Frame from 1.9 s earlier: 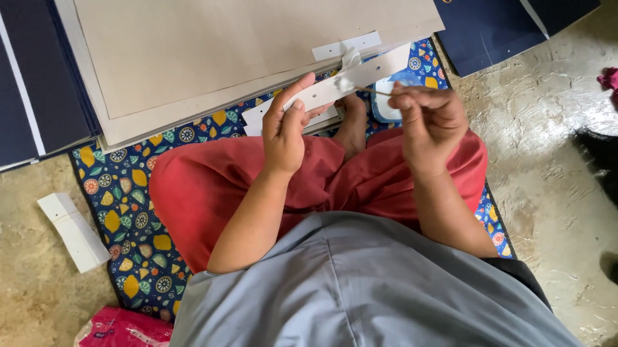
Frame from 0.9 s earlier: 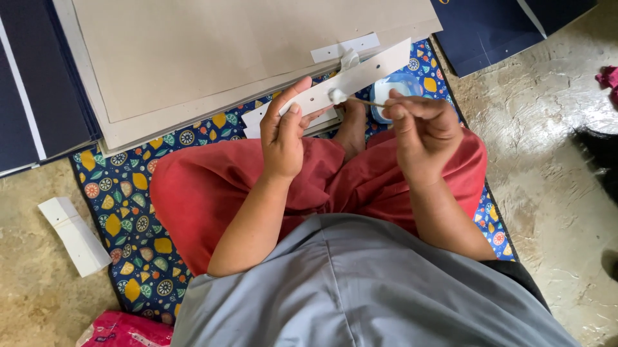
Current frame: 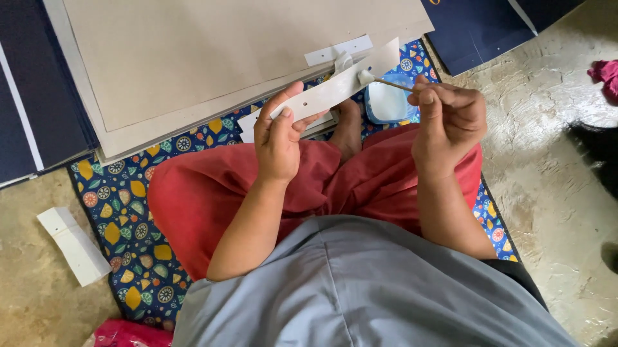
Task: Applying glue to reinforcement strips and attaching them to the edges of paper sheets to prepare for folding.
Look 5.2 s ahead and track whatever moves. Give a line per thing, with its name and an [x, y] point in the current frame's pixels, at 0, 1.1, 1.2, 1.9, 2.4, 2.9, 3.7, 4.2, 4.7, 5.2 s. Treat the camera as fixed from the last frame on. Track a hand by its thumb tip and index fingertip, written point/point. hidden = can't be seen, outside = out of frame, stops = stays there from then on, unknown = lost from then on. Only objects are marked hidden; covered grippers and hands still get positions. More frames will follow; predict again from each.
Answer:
white reinforcement strip with two holes: [338, 89] [348, 85] [348, 87] [350, 82] [355, 89] [357, 92] [352, 95] [318, 77] [320, 77] [325, 86]
glue swab stick: [393, 85] [375, 103] [396, 93] [370, 108] [365, 106] [366, 112] [398, 87] [411, 76] [390, 75] [370, 83]
left hand: [289, 110]/[299, 84] [301, 108]/[311, 76] [300, 106]/[310, 76] [303, 108]/[311, 72] [306, 113]/[317, 81] [309, 114]/[321, 86] [309, 117]/[321, 91] [275, 113]/[275, 83] [285, 110]/[289, 83] [289, 116]/[296, 89]
right hand: [429, 89]/[433, 95] [406, 108]/[411, 110] [429, 100]/[433, 103] [397, 112]/[403, 113] [393, 112]/[398, 113] [391, 119]/[397, 121] [428, 94]/[429, 97] [439, 72]/[457, 73] [430, 76]/[438, 77] [401, 82]/[411, 85]

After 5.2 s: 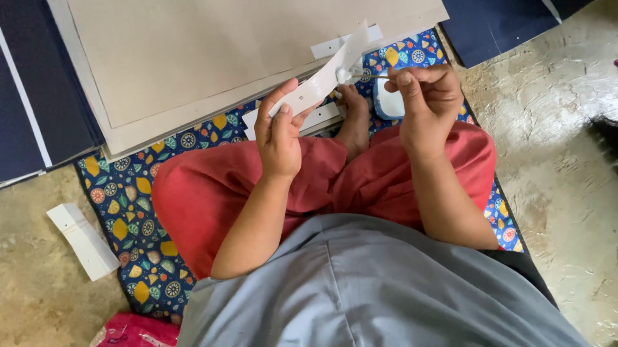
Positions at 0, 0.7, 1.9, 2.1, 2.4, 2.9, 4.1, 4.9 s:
white reinforcement strip with two holes: [324, 80] [339, 81] [337, 91] [336, 89] [340, 85] [318, 82] [163, 99] [106, 152]
glue swab stick: [371, 76] [350, 90] [386, 73] [378, 80] [345, 113] [402, 90] [375, 93] [375, 93]
left hand: [288, 111]/[294, 84] [297, 110]/[302, 86] [295, 119]/[301, 94] [295, 119]/[302, 94] [298, 116]/[307, 92] [277, 114]/[281, 87] [131, 133]/[133, 115] [166, 133]/[156, 121]
right hand: [402, 75]/[413, 78] [383, 87]/[390, 91] [416, 75]/[431, 77] [406, 86]/[421, 86] [366, 120]/[372, 120] [417, 84]/[416, 86] [194, 113]/[182, 99] [133, 149]/[116, 130]

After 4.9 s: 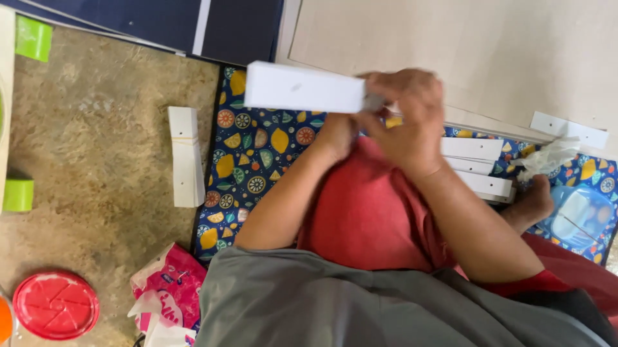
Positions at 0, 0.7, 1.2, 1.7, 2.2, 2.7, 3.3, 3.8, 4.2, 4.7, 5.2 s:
white reinforcement strip with two holes: [323, 92] [442, 47] [423, 58] [415, 56] [415, 50] [371, 50] [377, 54] [377, 54] [388, 87] [371, 105] [368, 104]
large beige paper sheet: [464, 53] [467, 63] [462, 73] [461, 71] [461, 67] [462, 72] [459, 75] [457, 76] [458, 75] [453, 78] [450, 82]
left hand: [363, 96]/[364, 75] [334, 100]/[337, 93] [334, 115]/[332, 109] [344, 99]/[331, 106] [339, 97]/[351, 100] [344, 115]/[353, 108] [349, 110]/[352, 102] [344, 109]/[349, 101] [324, 109]/[317, 108] [332, 105]/[307, 98] [343, 114]/[343, 95]
right hand: [350, 110]/[368, 85] [437, 95]/[443, 78] [428, 109]/[437, 90] [418, 107]/[427, 86] [410, 94]/[420, 71] [369, 81]/[374, 54] [379, 79]/[376, 58] [369, 93]/[374, 65] [410, 119]/[416, 92] [398, 123]/[396, 99] [392, 123]/[390, 99]

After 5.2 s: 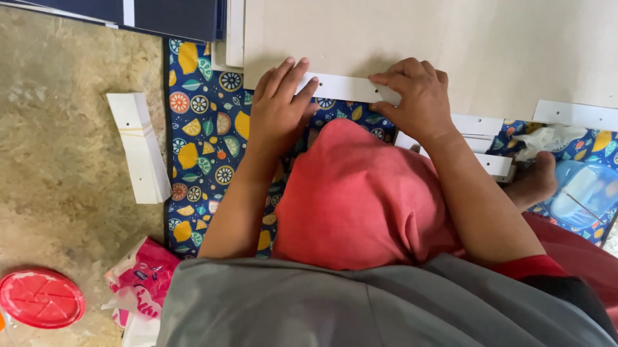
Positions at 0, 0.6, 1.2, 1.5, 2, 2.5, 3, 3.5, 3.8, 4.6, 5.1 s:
left hand: [318, 104]/[316, 82] [313, 98]/[313, 84] [312, 97]/[311, 84] [311, 97]/[311, 84] [312, 96]/[310, 85] [311, 98]/[310, 86] [309, 94]/[310, 83] [311, 94]/[311, 83] [315, 94]/[302, 60] stops
right hand: [377, 107]/[374, 80] [376, 109]/[376, 81] [389, 106]/[391, 81] [389, 106]/[390, 83] [389, 107]/[384, 88] [383, 107]/[381, 89] [384, 100]/[380, 85] [386, 100]/[385, 82] [389, 106]/[403, 64] [391, 104]/[402, 75] [390, 106]/[402, 79]

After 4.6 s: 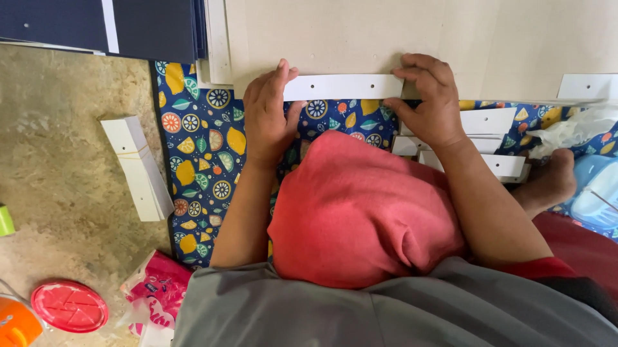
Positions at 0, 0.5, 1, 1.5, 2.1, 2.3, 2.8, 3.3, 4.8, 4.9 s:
white reinforcement strip with two holes: [343, 86] [343, 88] [342, 95] [342, 88] [341, 92] [341, 91] [341, 87] [341, 88] [344, 100] [343, 103]
left hand: [303, 97]/[286, 62] [305, 99]/[282, 67] [300, 110]/[297, 74] [302, 99]/[292, 64] [298, 107]/[293, 69] [298, 105]/[291, 66] [299, 101]/[292, 65] [299, 102]/[294, 67] [278, 105]/[255, 74] [281, 110]/[255, 78]
right hand: [387, 103]/[397, 73] [387, 105]/[397, 77] [387, 111]/[392, 83] [388, 102]/[393, 76] [388, 107]/[393, 80] [387, 106]/[392, 79] [387, 103]/[392, 75] [387, 102]/[394, 74] [376, 114]/[368, 91] [375, 117]/[366, 93]

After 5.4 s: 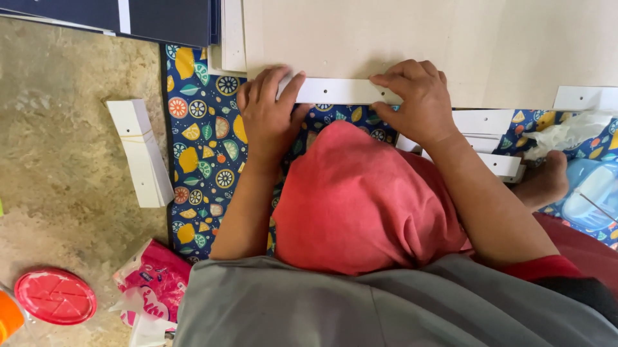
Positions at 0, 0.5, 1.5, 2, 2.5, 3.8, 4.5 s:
left hand: [317, 99]/[301, 73] [316, 98]/[304, 81] [310, 102]/[310, 88] stops
right hand: [380, 106]/[375, 80] [381, 106]/[376, 80] [379, 106]/[373, 82] [379, 107]/[374, 83] [382, 109]/[386, 71] [397, 98]/[398, 80] [402, 94]/[396, 82]

